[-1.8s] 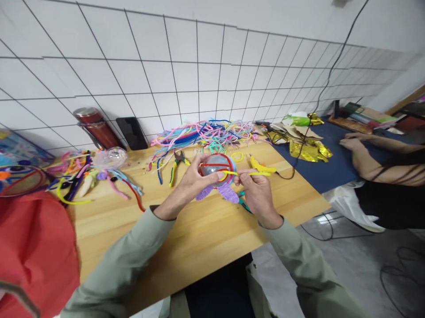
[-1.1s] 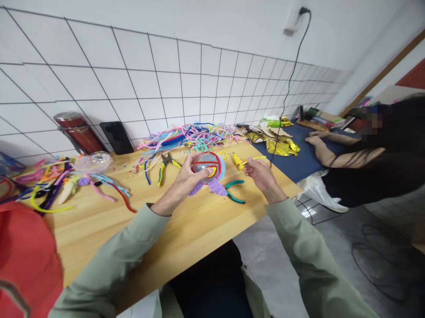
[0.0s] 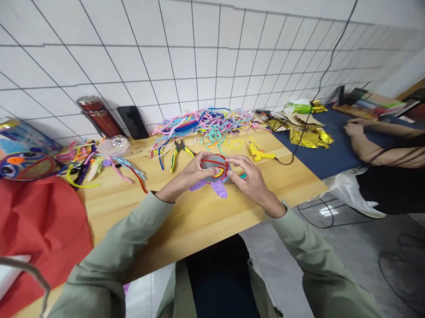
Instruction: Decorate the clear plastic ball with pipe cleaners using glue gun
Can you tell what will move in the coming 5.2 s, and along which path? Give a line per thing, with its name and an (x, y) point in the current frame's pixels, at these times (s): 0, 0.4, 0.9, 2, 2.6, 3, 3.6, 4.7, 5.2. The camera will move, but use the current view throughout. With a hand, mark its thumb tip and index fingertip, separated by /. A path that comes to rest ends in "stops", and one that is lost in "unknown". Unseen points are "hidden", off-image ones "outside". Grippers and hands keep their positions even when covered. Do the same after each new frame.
clear plastic ball decorated with pipe cleaners: (214, 167) (201, 175) stops
teal-handled needle-nose pliers: (243, 177) (243, 177) (243, 177) (243, 177) (243, 177) (240, 185) (228, 185) (231, 184) (236, 183)
left hand: (220, 170)/(214, 157) (207, 178)/(202, 167) stops
right hand: (226, 172)/(222, 162) (214, 182)/(205, 175) (214, 184)/(201, 174) (213, 185)/(201, 176) (214, 184)/(209, 167) (238, 192)/(236, 176) (230, 189)/(224, 177) (233, 188)/(226, 174) (257, 166)/(254, 157)

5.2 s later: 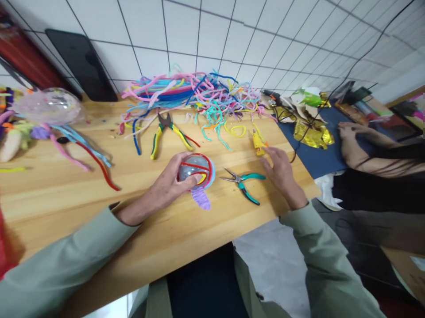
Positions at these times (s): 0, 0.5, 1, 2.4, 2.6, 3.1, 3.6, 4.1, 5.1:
clear plastic ball decorated with pipe cleaners: (196, 171) (196, 170) (190, 163) (190, 162) stops
yellow hot glue gun: (259, 145) (262, 149) (236, 160) (231, 165) (232, 164) (233, 164) (232, 165) (234, 164) (236, 163)
left hand: (201, 176)/(195, 157) (201, 175)/(193, 156) (194, 167)/(184, 151) (196, 168)/(187, 150) (196, 168)/(187, 150) (197, 168)/(187, 149) (197, 168)/(188, 150) (197, 168)/(190, 149) (197, 167)/(191, 148)
right hand: (260, 161)/(257, 150) (260, 155)/(258, 149) (227, 170)/(228, 163) (223, 174)/(228, 173) (223, 173)/(230, 174) (223, 173)/(231, 174) (222, 174)/(231, 174) (223, 173)/(233, 174) (226, 173)/(232, 171)

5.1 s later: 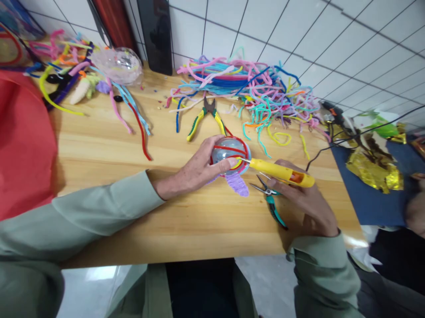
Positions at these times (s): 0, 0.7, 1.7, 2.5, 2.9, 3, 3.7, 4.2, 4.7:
teal-handled needle-nose pliers: (269, 195) (269, 195) (269, 195) (269, 195) (269, 195) (269, 195) (271, 196) (260, 188) (259, 187)
yellow hot glue gun: (281, 173) (300, 148) (316, 166) (319, 169) stops
left hand: (236, 162)/(231, 141) (235, 166)/(229, 142) (235, 168)/(227, 142) (237, 175)/(231, 145) (238, 174)/(232, 144) (238, 175)/(232, 144) (234, 175)/(232, 143) stops
right hand: (264, 180)/(269, 180) (294, 158)/(295, 151) (322, 175)/(325, 163) (243, 169)/(247, 161) (241, 169)/(245, 160) (244, 168)/(248, 160) (269, 205)/(273, 188) (261, 194)/(264, 181) (256, 193)/(261, 179)

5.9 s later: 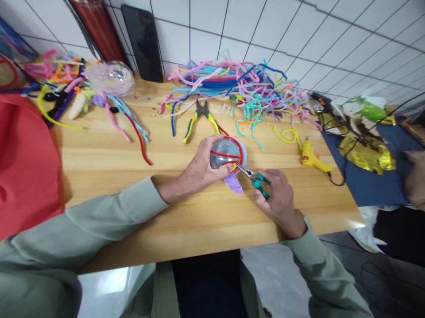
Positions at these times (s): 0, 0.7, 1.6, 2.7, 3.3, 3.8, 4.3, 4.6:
teal-handled needle-nose pliers: (257, 180) (257, 180) (255, 179) (276, 169) (279, 172) stops
right hand: (255, 186)/(256, 173) (255, 185)/(257, 172) (255, 184)/(257, 172) (272, 177)/(275, 170) (234, 162)/(236, 144) (237, 158)/(240, 143) (238, 156)/(240, 143) (242, 154)/(240, 142)

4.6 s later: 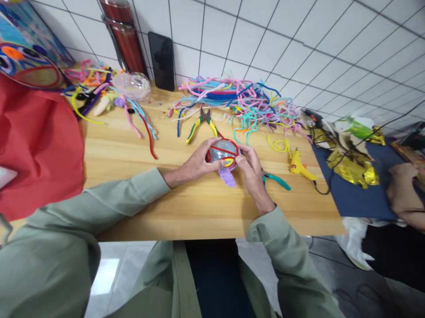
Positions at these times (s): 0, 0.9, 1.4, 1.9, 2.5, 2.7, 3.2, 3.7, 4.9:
left hand: (225, 164)/(224, 141) (223, 162)/(222, 141) (223, 165)/(222, 143) (223, 162)/(219, 138) (222, 156)/(217, 134) (223, 156)/(218, 135) (224, 160)/(218, 136) (224, 164)/(220, 137) (222, 164)/(221, 142)
right hand: (234, 156)/(235, 147) (251, 148)/(232, 141) (258, 152)/(238, 143) (252, 149)/(235, 145) (256, 150)/(255, 162) (256, 151)/(255, 152) (252, 153)/(250, 148) (233, 158)/(237, 149) (288, 143)/(289, 142)

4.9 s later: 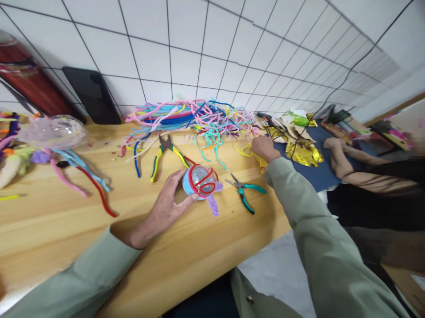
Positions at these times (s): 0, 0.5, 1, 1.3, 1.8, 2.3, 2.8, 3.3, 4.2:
clear plastic ball decorated with pipe cleaners: (201, 181) (200, 181) (201, 191) stops
short yellow pipe cleaner: (255, 140) (261, 133) (195, 193) (194, 178) (209, 141) (215, 144) (197, 156) (202, 149) (205, 163)
left hand: (197, 194)/(190, 170) (198, 194)/(190, 170) (197, 200)/(197, 190) (180, 181)/(182, 187) (190, 156)/(184, 167) (206, 163)/(195, 172) (195, 151)/(191, 170) (199, 159)/(194, 164) (205, 175)/(198, 178)
right hand: (252, 146)/(252, 145) (258, 136)/(258, 133) (204, 186)/(197, 189) (202, 176)/(200, 181) (213, 137)/(212, 138) (212, 135)/(209, 142) (201, 153)/(196, 162) (210, 143)/(204, 146) (208, 156)/(204, 163)

